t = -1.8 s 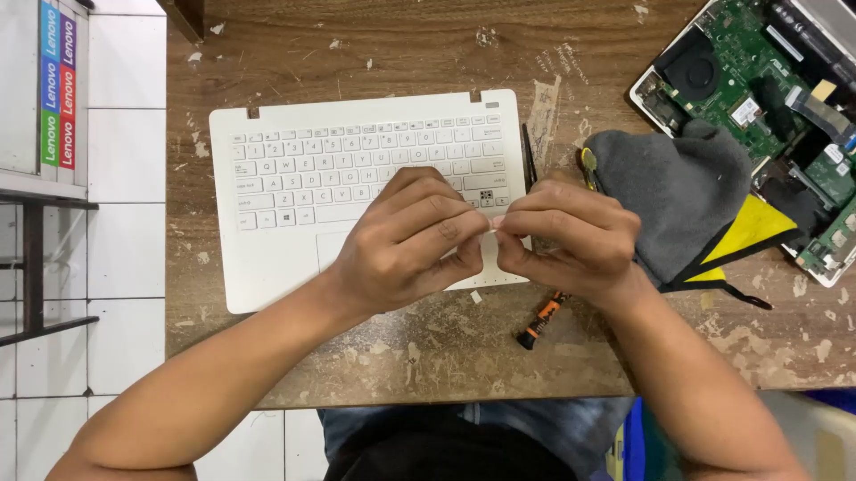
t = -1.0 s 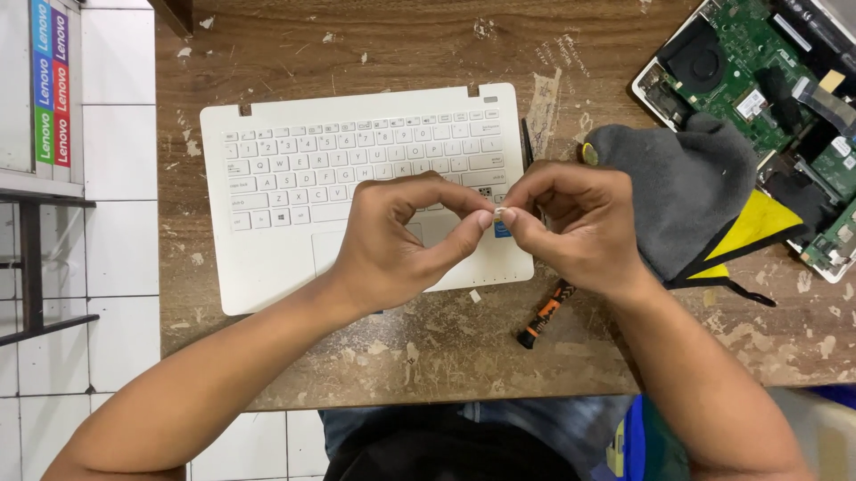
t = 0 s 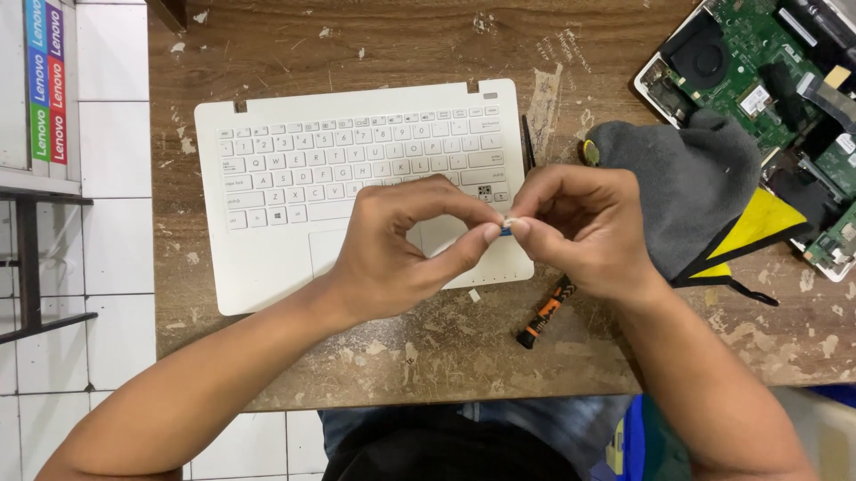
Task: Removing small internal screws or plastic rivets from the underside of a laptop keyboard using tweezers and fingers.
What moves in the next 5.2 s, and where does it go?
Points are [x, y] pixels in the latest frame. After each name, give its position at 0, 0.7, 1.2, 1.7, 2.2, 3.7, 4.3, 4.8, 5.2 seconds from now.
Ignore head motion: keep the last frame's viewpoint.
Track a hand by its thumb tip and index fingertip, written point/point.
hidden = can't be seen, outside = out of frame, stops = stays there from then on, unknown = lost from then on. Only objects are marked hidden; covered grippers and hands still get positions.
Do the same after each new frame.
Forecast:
small white plastic key hinge: [508, 222] [509, 243] [509, 242] [507, 242] [507, 240] [500, 221] [492, 212] [482, 203] [483, 202]
left hand: [487, 226]/[505, 221] [506, 258]/[505, 233] [506, 252]/[507, 232] [504, 251]/[501, 231] [505, 249]/[511, 227] [496, 231]/[497, 213] [488, 221]/[486, 209] [474, 203]/[481, 201] [472, 206]/[477, 198]
right hand: [506, 222]/[512, 227] [510, 249]/[509, 246] [503, 237]/[504, 241] [503, 236]/[507, 239] [503, 237]/[506, 240] [501, 222]/[495, 221] [490, 212]/[490, 210] [487, 206]/[479, 205] [490, 204]/[484, 203]

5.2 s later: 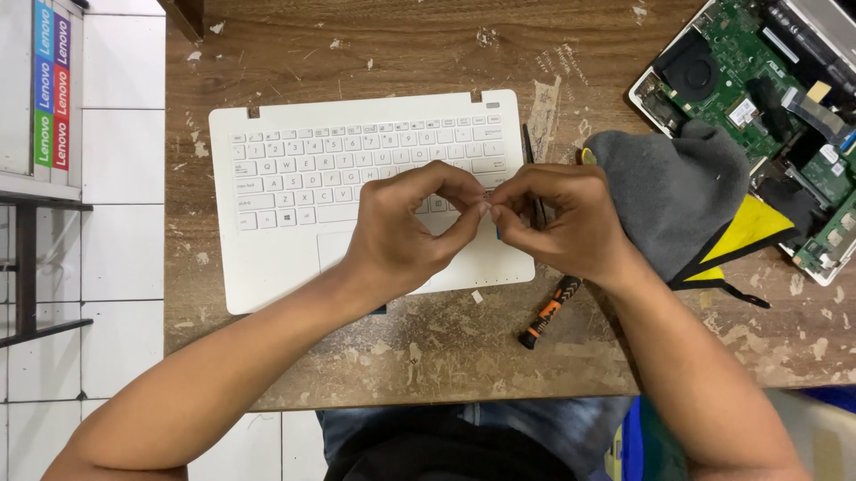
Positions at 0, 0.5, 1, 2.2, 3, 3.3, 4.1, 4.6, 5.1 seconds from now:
left hand: [478, 207]/[484, 199] [483, 211]/[485, 203] [483, 208]/[491, 202] [486, 210]/[505, 202] [486, 205]/[495, 199] [488, 203]/[495, 195] [478, 204]/[488, 194] [482, 209]/[490, 197] [479, 207]/[491, 201]

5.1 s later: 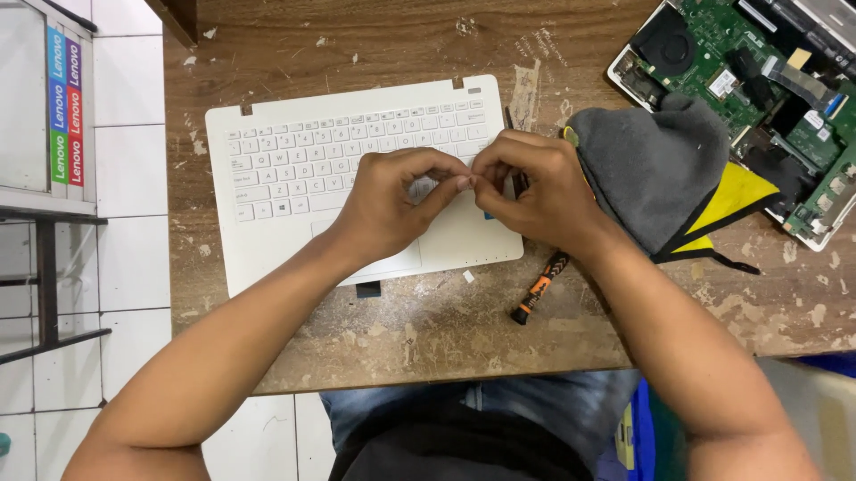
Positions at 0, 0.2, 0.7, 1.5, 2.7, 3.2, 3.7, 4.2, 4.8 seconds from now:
small white plastic key hinge: [472, 178] [469, 179] [471, 178] [469, 176] [471, 179] [464, 179] [458, 175] stops
left hand: [461, 182]/[472, 175] [459, 183]/[472, 172] [461, 186]/[473, 178] [461, 181]/[470, 172] [463, 190]/[475, 175] [457, 185]/[470, 171] [453, 177]/[458, 166] [452, 180]/[464, 163] [444, 174]/[466, 159]

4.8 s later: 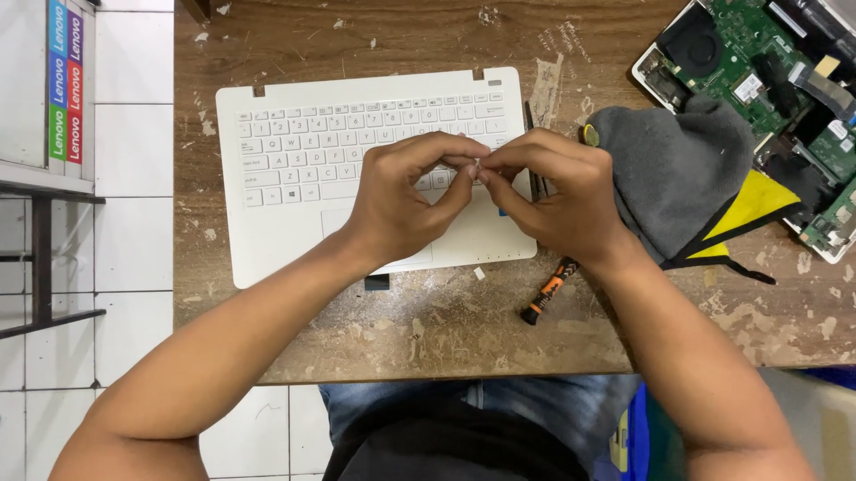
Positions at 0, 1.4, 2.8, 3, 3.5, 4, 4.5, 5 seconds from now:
small white plastic key hinge: [477, 166] [477, 164] [499, 187] [499, 189] [500, 187] [510, 194] [509, 197] [512, 221]
left hand: [466, 167]/[491, 152] [467, 170]/[486, 154] [501, 194]/[506, 176] [501, 194]/[507, 176] [501, 190]/[508, 176] [507, 199]/[511, 184] [507, 197]/[511, 182] [509, 220]/[513, 210]
right hand: [481, 167]/[479, 167] [489, 166]/[483, 169] [505, 173]/[503, 188] [505, 173]/[505, 190] [503, 177]/[505, 188] [507, 189]/[512, 196] [504, 190]/[512, 194] [511, 212]/[524, 225]

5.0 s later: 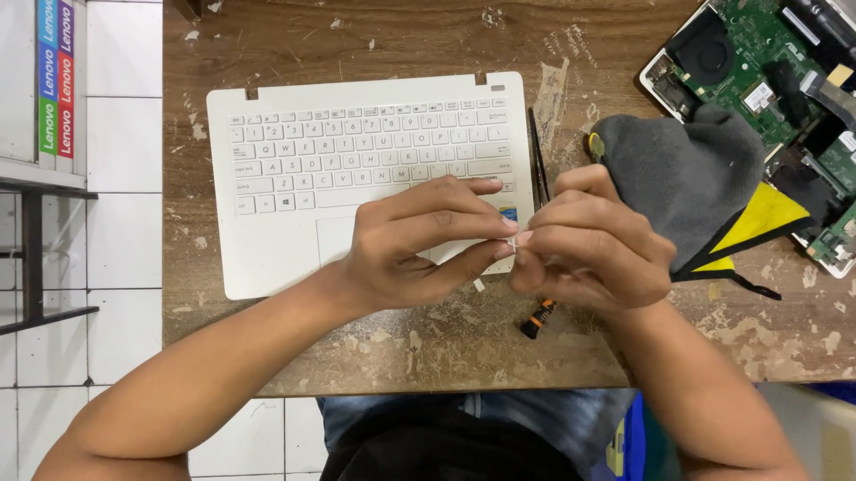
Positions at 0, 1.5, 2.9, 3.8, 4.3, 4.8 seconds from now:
small white plastic key hinge: [514, 243] [519, 255] [502, 214] [501, 204] stops
left hand: [511, 243]/[516, 234] [515, 265]/[514, 247] [487, 219]/[502, 204] [492, 213]/[493, 192] stops
right hand: [513, 232]/[526, 246] [511, 273]/[526, 250] [509, 198]/[510, 212] [508, 200]/[514, 207] [490, 207]/[497, 212] [488, 208]/[504, 212]

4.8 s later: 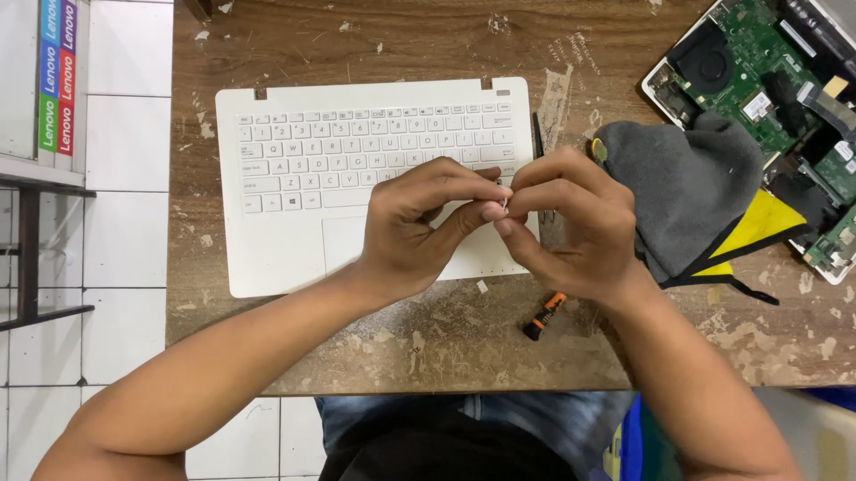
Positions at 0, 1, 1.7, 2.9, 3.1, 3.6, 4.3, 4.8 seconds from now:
small white plastic key hinge: [504, 203] [506, 203] [505, 190] [506, 202] [508, 213] [508, 226] [511, 236] [514, 244]
left hand: [498, 209]/[502, 194] [499, 214]/[509, 195] [494, 196]/[508, 185] [499, 213]/[502, 194] [494, 221]/[503, 203] [494, 230]/[505, 214] [499, 237]/[507, 225] [505, 246]/[508, 234]
right hand: [495, 209]/[511, 213] [511, 206]/[509, 214] [514, 182]/[525, 183] [514, 191]/[521, 199] [521, 199]/[525, 206] [514, 218]/[524, 219] [517, 230]/[525, 225] [516, 245]/[526, 239]

